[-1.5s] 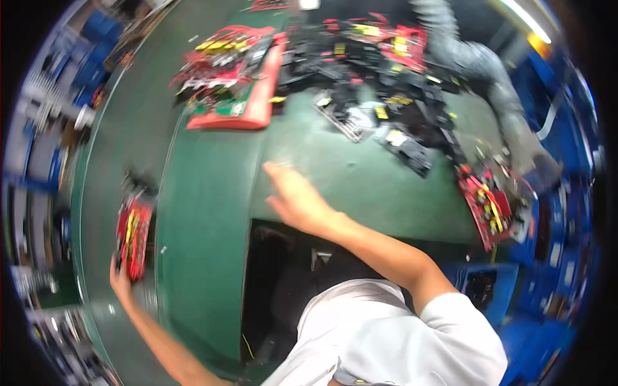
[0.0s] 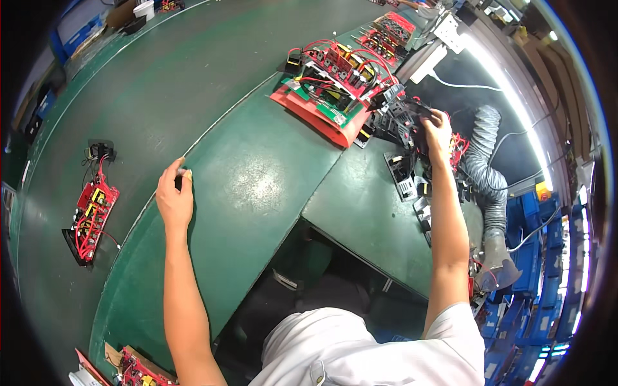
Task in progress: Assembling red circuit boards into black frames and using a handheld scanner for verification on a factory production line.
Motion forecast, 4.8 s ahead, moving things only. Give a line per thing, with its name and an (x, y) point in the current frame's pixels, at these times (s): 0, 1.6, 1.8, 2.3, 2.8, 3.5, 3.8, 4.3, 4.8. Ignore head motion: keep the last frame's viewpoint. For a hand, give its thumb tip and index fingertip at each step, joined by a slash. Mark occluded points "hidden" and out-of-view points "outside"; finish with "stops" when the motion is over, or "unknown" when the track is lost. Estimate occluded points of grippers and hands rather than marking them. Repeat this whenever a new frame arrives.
red circuit board with black end panels: (340, 68) (339, 48) (307, 65) (262, 208) (237, 218) (231, 214) (247, 210) (246, 211) (239, 216)
black vented socket panel: (421, 110) (362, 196) (363, 192) (364, 189) (368, 186) (379, 173) (378, 178) (376, 181) (383, 182)
left hand: (186, 173)/(179, 159) (312, 58)/(329, 39) (257, 96)/(291, 72) (199, 239)/(215, 232) (182, 245)/(188, 238) (194, 225)/(169, 189) (237, 212)/(228, 187) (254, 206)/(262, 188) (217, 199)/(220, 183)
right hand: (422, 117)/(429, 108) (370, 178)/(361, 165) (372, 177)/(362, 168) (374, 175)/(366, 165) (375, 177)/(371, 163) (377, 176)/(392, 152) (374, 179)/(385, 157) (370, 183)/(374, 166) (322, 161)/(326, 146)

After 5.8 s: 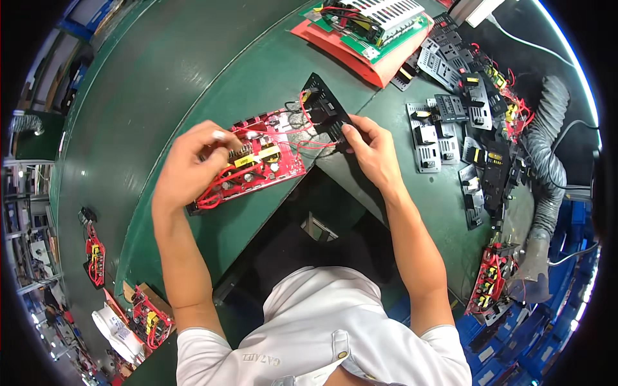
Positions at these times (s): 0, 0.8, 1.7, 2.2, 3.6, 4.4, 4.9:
red circuit board with black end panels: (253, 159) (244, 160) (279, 149) (247, 160) stops
left hand: (222, 150)/(232, 141) (188, 162)/(188, 154) (219, 142)/(217, 137) (190, 158)/(188, 147) (196, 160)/(195, 152) (190, 158)/(188, 148) (192, 157)/(191, 150)
right hand: (344, 127)/(341, 119) (355, 123)/(353, 115) (391, 128)/(392, 118) (352, 132)/(351, 125) (369, 130)/(365, 114) (353, 136)/(347, 114) (357, 136)/(352, 115)

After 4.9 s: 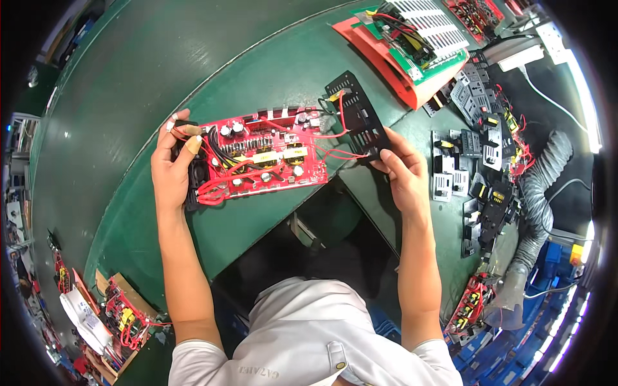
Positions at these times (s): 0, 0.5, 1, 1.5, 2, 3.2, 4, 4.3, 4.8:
red circuit board with black end panels: (263, 156) (257, 159) (252, 156) (267, 149) (259, 128) (137, 80) (142, 95) stops
left hand: (196, 138)/(196, 130) (194, 140)/(194, 131) (191, 138)/(193, 128) (206, 150)/(175, 112) (200, 144)/(193, 128) (133, 90)/(122, 83) (209, 113)/(201, 102) (215, 110)/(207, 99) (284, 118)/(273, 78)
right hand: (382, 151)/(379, 128) (381, 152)/(378, 129) (380, 156)/(374, 130) (387, 152)/(384, 123) (376, 146)/(375, 120) (476, 162)/(474, 128) (509, 130)/(516, 121) (465, 147)/(469, 130) (376, 114)/(370, 92)

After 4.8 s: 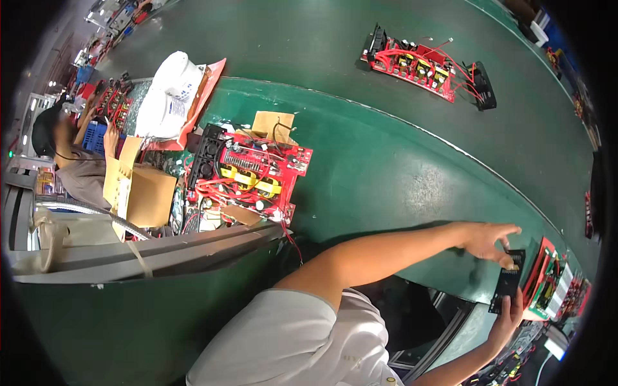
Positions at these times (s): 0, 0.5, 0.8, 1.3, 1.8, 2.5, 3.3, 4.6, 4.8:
wide red circuit board with fan panel: (251, 178) (251, 178) (247, 177) (242, 178) (221, 183) (524, 252) (463, 254) (461, 240) (464, 244)
black vented socket panel: (508, 281) (470, 213) (472, 216) (471, 216) (451, 211) (414, 182) (454, 193) (512, 263) (513, 263)
left hand: (508, 264)/(515, 230) (466, 214)/(457, 184) (469, 221)/(463, 192) (468, 222)/(462, 194) (449, 215)/(440, 190) (406, 178)/(400, 164) (444, 185)/(449, 156) (515, 234)/(516, 227) (515, 237)/(517, 231)
right hand: (507, 297)/(515, 284) (331, 175)/(338, 163) (290, 181)/(285, 175) (282, 182)/(275, 169) (248, 179)/(242, 164) (528, 291)/(529, 278) (507, 285)/(519, 274) (520, 268)/(520, 249) (518, 266)/(521, 247)

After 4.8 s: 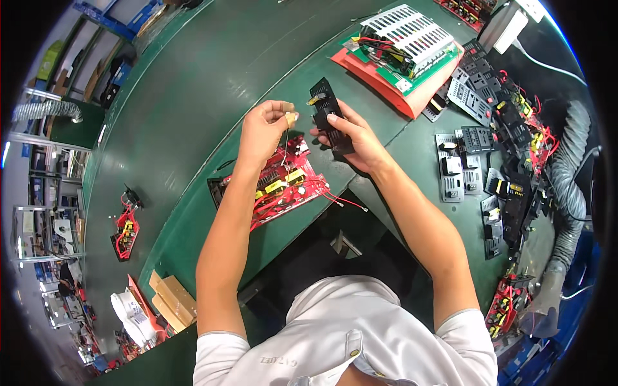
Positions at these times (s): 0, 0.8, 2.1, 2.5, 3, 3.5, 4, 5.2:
black vented socket panel: (331, 118) (327, 121) (321, 120) (322, 119) (323, 120) (324, 120) (325, 119) (318, 124)
left hand: (294, 116)/(293, 110) (299, 124)/(303, 116) (198, 125)/(207, 122) (199, 125)/(219, 107) (235, 129)/(240, 119) (250, 147)/(259, 133) (275, 130)/(277, 120) (297, 120)/(296, 118)
right hand: (331, 114)/(322, 100) (326, 116)/(315, 104) (319, 125)/(317, 105) (320, 125)/(318, 105) (320, 125)/(319, 105) (320, 123)/(318, 105) (322, 121)/(320, 104) (315, 134)/(313, 106)

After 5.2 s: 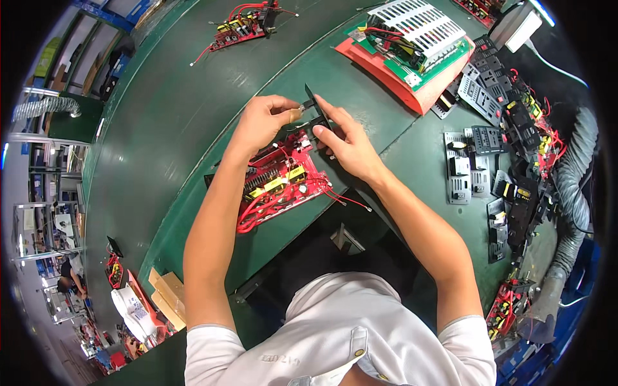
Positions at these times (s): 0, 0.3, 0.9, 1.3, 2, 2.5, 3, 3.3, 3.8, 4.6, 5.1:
red circuit board with loose wires: (241, 28) (241, 28) (241, 28) (241, 28) (215, 55) (190, 61) (161, 228) (197, 230) (190, 223) stops
black vented socket panel: (320, 119) (323, 121) (318, 121) (318, 119) (336, 116) (329, 117) (333, 112) (347, 110) (364, 116) (364, 115) (355, 113)
left hand: (297, 114)/(296, 111) (299, 114)/(297, 110) (292, 119)/(289, 109) (293, 114)/(293, 107) (231, 71)/(210, 69) (201, 74)/(190, 72) (188, 260)/(175, 251) (210, 270)/(201, 257) (242, 134)/(243, 111) (323, 115)/(326, 107) (332, 129)/(335, 122)
right hand: (316, 130)/(315, 99) (317, 128)/(316, 102) (316, 126)/(313, 103) (312, 125)/(307, 106) (333, 120)/(327, 117) (332, 125)/(325, 117) (332, 106)/(326, 106) (347, 106)/(343, 100) (366, 110)/(358, 104) (366, 112)/(355, 101) (355, 116)/(347, 101)

